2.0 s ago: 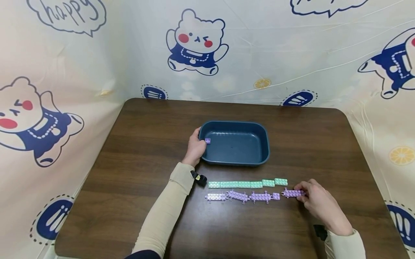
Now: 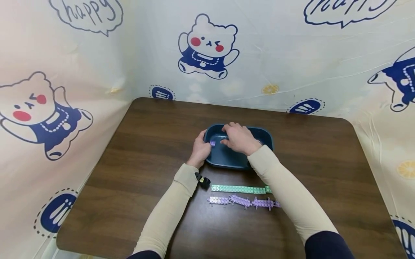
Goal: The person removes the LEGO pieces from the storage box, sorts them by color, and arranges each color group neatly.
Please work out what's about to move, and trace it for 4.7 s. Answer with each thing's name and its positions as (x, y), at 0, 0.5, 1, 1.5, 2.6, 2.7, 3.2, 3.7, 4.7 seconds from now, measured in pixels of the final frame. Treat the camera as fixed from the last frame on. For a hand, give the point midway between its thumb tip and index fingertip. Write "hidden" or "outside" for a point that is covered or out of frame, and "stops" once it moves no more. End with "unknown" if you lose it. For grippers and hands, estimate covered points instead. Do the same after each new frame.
small square purple LEGO brick: (213, 143) (213, 143) (212, 143) (215, 142) (225, 138) (225, 138) (226, 139) (235, 136) (252, 143)
right hand: (216, 136) (207, 137) (207, 141) (209, 143) (217, 140) (218, 140) (218, 140) (225, 138) (246, 146)

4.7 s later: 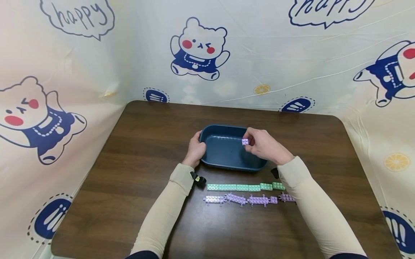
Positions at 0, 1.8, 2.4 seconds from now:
small square purple LEGO brick: (245, 142) (304, 181) (307, 193)
right hand: (239, 145) (297, 185) (300, 196)

